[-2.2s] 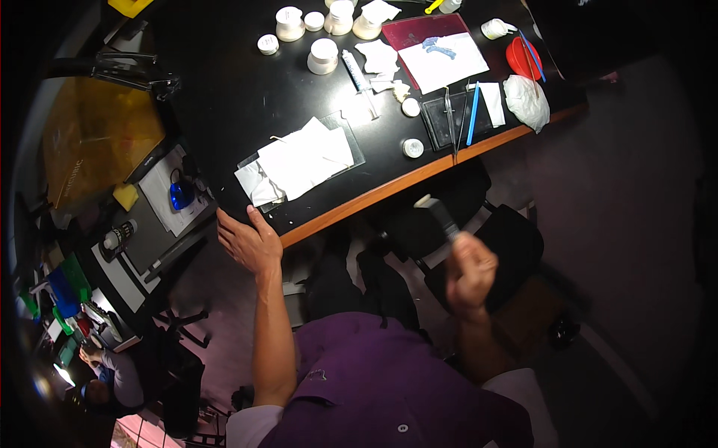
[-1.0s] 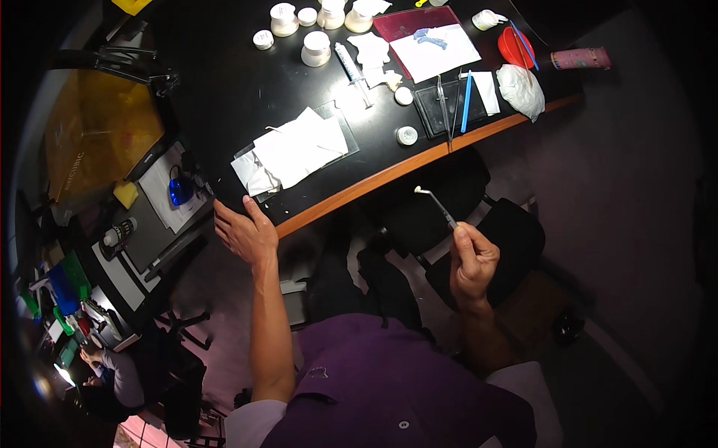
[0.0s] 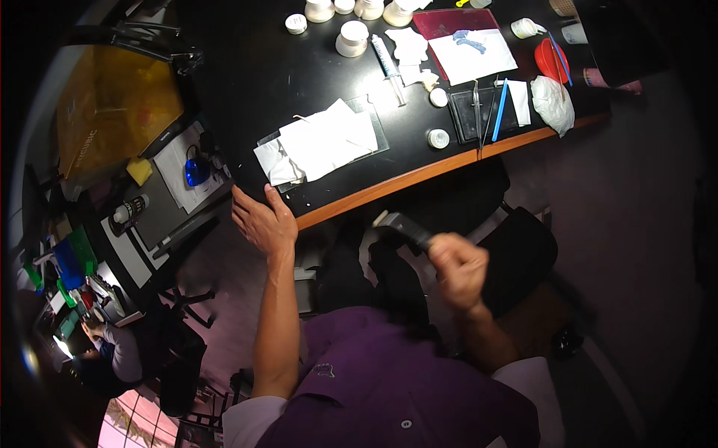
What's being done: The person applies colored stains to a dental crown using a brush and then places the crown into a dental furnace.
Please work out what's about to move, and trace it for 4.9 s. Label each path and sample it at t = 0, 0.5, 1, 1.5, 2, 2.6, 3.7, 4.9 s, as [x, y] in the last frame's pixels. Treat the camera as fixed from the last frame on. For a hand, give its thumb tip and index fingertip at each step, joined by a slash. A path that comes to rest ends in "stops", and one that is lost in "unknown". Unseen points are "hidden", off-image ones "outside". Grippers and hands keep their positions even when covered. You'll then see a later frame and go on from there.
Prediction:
metal angled tweezers: [411, 230] [518, 175] [392, 230] [382, 241] [402, 265] [419, 283] [416, 253] [401, 218]
small white dental crown: [380, 217] [509, 145] [360, 214] [349, 222] [368, 242] [386, 262] [394, 236] [368, 205]
right hand: [459, 232]/[452, 237] [504, 202]/[498, 199] [415, 242]/[410, 240] [402, 258]/[404, 248] [422, 277]/[429, 266] [438, 292]/[443, 280] [437, 265]/[414, 268] [459, 216]/[451, 221]

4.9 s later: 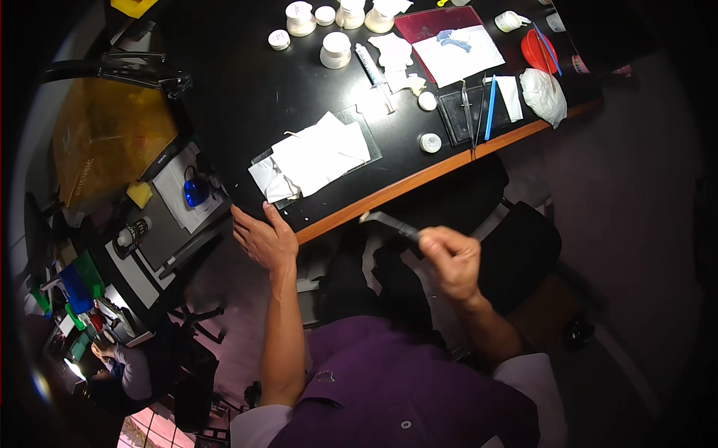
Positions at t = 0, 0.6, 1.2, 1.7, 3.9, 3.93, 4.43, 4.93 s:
metal angled tweezers: [398, 226] [438, 313] [457, 254] [451, 223] [496, 246] [497, 246] [496, 247] [504, 210]
small white dental crown: [365, 216] [404, 324] [440, 252] [422, 204] [479, 223] [479, 224] [476, 224] [487, 184]
small white round jar lid: [427, 101] [427, 101] [427, 101] [427, 101] [433, 136] [433, 138] stops
left hand: [268, 204]/[234, 205] [265, 208]/[232, 209] [269, 206]/[234, 206] [267, 206]/[231, 207] [429, 144]/[427, 131] [428, 146]/[426, 134] [426, 153]/[433, 138] [368, 187]/[367, 176]
right hand: [456, 220]/[448, 226] [470, 309]/[453, 294] [489, 275]/[475, 273] [468, 246]/[461, 243] [507, 267]/[502, 259] [507, 267]/[502, 259] [506, 266]/[500, 258] [515, 236]/[509, 230]

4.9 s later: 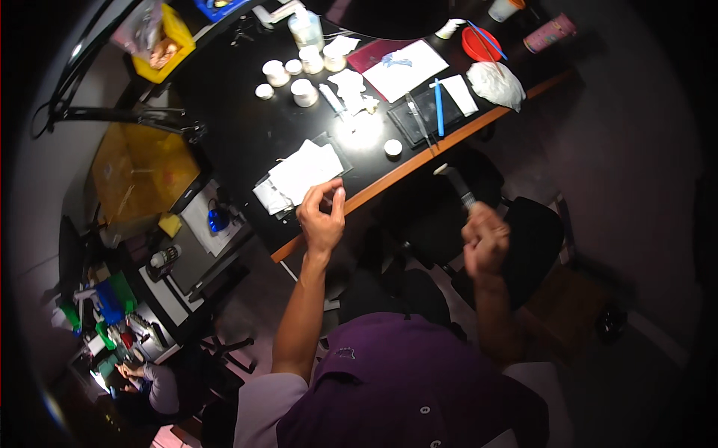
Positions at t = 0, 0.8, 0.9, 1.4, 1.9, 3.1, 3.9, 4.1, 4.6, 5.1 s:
metal angled tweezers: [461, 188] [376, 189] [371, 189] [360, 192] [365, 198] [359, 204] [357, 205] [356, 204] [363, 208] [362, 215]
small white dental crown: [440, 169] [345, 180] [338, 180] [328, 181] [333, 183] [342, 188] [342, 183] [348, 192] [358, 216] [360, 224]
left hand: [342, 190]/[340, 182] [296, 194]/[293, 209] [310, 187]/[299, 180] [322, 182]/[320, 153] [304, 175]/[302, 147] [326, 192]/[325, 157] [329, 191]/[328, 159] [327, 186]/[327, 156] [331, 204]/[330, 177] [329, 207]/[330, 180]
right hand: [478, 210]/[470, 205] [400, 198]/[391, 200] [393, 198]/[383, 201] [381, 203]/[369, 203] [385, 208]/[373, 208] [376, 212]/[358, 217] [371, 214]/[352, 217] [371, 213]/[351, 217] [369, 219]/[357, 232] [369, 222]/[362, 241]

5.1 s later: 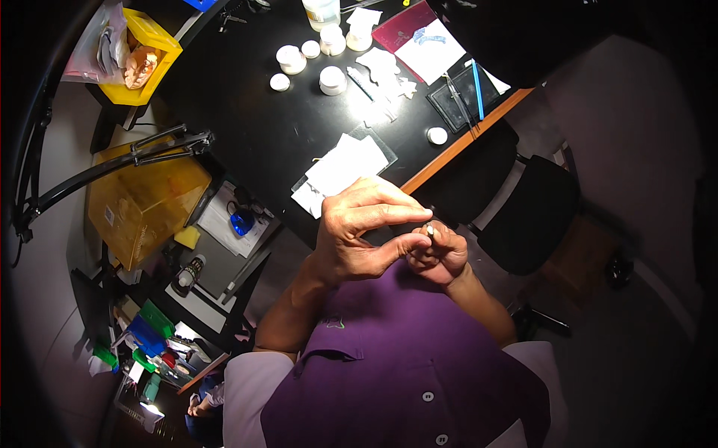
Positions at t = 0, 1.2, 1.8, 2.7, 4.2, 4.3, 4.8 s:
metal angled tweezers: [430, 222] hidden hidden hidden [423, 126] [422, 126] [417, 137]
small white dental crown: [430, 231] [421, 228] hidden hidden [343, 240] [344, 241] [343, 247]
left hand: [423, 239]/[427, 216] [411, 237]/[419, 222] [327, 155]/[320, 125] [417, 197]/[416, 176] [346, 244]/[338, 239] [346, 243]/[337, 239] [347, 248]/[333, 248]
right hand: [438, 229]/[433, 247] [431, 232]/[415, 241] [397, 147]/[394, 151] [417, 149]/[415, 157] [422, 146]/[433, 152] [421, 146]/[433, 152] [414, 168]/[420, 168]

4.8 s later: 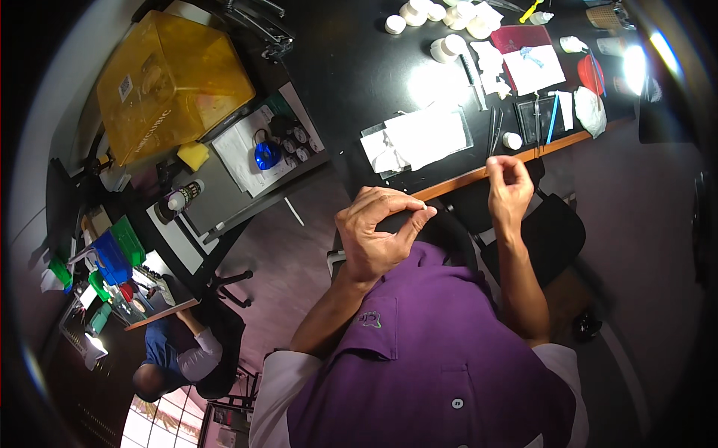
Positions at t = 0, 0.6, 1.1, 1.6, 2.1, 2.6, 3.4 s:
small white dental crown: [426, 207] [414, 216] [420, 236] hidden hidden hidden hidden
left hand: [428, 209]/[417, 205] [413, 220]/[411, 211] [417, 242]/[417, 233] [368, 282]/[366, 278] [252, 313]/[249, 311] [220, 322]/[220, 326] [223, 337]/[222, 342]
right hand: [490, 160]/[492, 162] [427, 216]/[418, 216] [430, 233]/[422, 237] [441, 282]/[434, 287] [469, 269]/[464, 271] [440, 272]/[436, 274] [408, 272]/[406, 275]

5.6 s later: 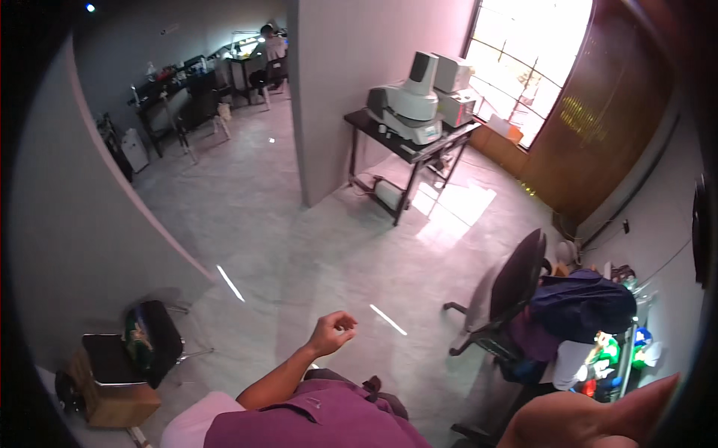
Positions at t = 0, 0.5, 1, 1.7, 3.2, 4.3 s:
left hand: [354, 331]/[355, 324] [384, 290]/[385, 295] [369, 287]/[378, 293] [453, 333]/[451, 335] [502, 374]/[491, 379] [458, 354]/[466, 356]
right hand: [647, 386]/[662, 373] [582, 249]/[588, 235] [445, 340]/[443, 335] [506, 361]/[504, 357] [504, 343]/[495, 339] [514, 355]/[513, 349]

